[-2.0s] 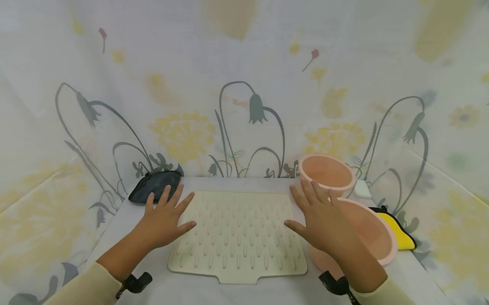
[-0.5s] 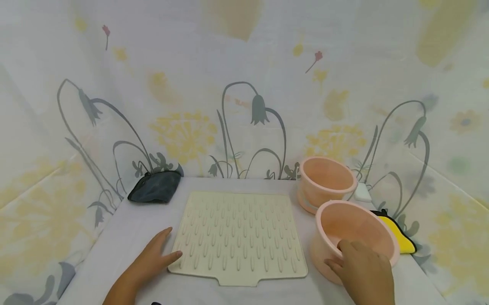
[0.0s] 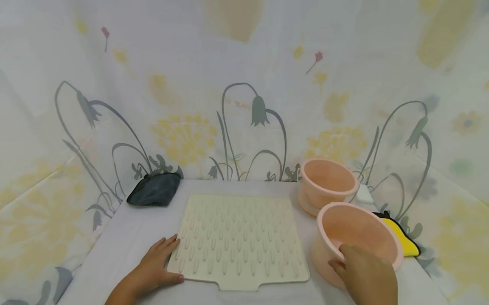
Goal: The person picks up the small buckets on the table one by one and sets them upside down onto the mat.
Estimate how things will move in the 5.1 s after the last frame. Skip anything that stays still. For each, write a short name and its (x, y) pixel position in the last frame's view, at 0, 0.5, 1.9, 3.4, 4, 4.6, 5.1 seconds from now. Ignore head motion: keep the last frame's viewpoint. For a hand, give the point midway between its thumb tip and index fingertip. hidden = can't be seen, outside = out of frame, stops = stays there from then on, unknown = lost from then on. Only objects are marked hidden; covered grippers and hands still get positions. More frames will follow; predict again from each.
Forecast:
small pink plastic bucket: (355, 242) (355, 242) (292, 221) (269, 224) (266, 226) (261, 226) (252, 222)
right hand: (336, 263) (338, 265) (302, 250) (281, 237) (280, 239) (274, 242) (278, 244)

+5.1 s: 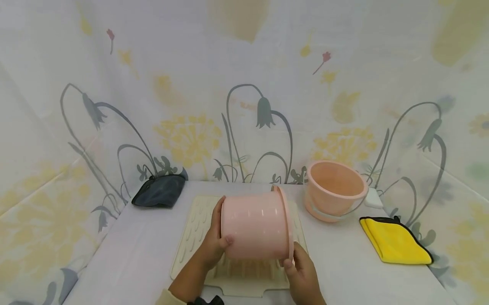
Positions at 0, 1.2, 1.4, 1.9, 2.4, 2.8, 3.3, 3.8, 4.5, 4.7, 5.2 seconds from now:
small pink plastic bucket: (257, 226) (223, 219) (210, 216) (181, 209) (159, 201) (176, 209) (211, 215) (219, 217) (217, 216) stops
left hand: (233, 212) (199, 211) (188, 208) (155, 205) (132, 193) (158, 193) (201, 198) (228, 200) (237, 191) (236, 190) (232, 188)
right hand: (283, 250) (299, 271) stops

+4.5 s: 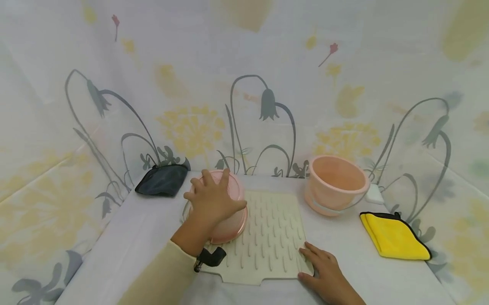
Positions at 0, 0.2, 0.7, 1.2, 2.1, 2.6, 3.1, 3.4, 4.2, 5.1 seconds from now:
left hand: (239, 183) (238, 182) (234, 180) (233, 177) (194, 201) (192, 226) (194, 245) (196, 252) stops
right hand: (298, 260) (299, 260) (299, 261) (299, 261) (298, 261) (298, 261) (299, 262) (299, 262) (299, 261) (317, 215)

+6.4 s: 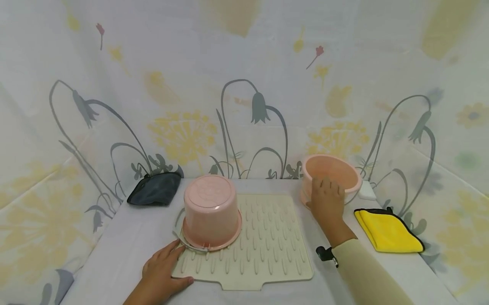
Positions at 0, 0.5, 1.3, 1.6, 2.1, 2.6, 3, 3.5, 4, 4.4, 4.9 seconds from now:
small pink plastic bucket: (330, 184) (330, 184) (335, 185) (331, 183) (320, 191) (309, 197) (308, 201) (305, 207) (298, 212) stops
left hand: (194, 261) (194, 261) (194, 261) (194, 261) (194, 261) (195, 260) (194, 261) (190, 251) (225, 246) (261, 229) (271, 216)
right hand: (314, 197) (317, 197) (327, 201) (326, 200) (325, 208) (324, 211) (323, 214) (321, 221) (317, 223) stops

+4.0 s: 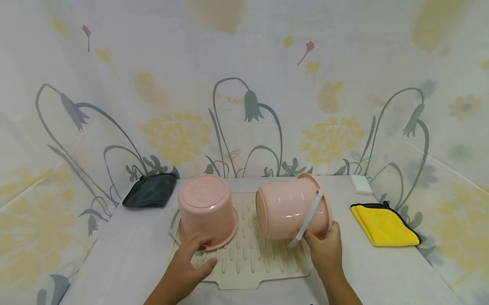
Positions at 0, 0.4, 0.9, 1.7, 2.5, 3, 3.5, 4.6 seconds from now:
small pink plastic bucket: (293, 209) (292, 210) (293, 209) (283, 213) (281, 211) (276, 211) (267, 201) (258, 185)
left hand: (219, 246) (256, 228) (266, 215) (259, 216) (259, 219) (254, 220) (244, 209) (240, 182)
right hand: (312, 220) (311, 221) (311, 222) (302, 228) (313, 224) (313, 231) (297, 257) (295, 259)

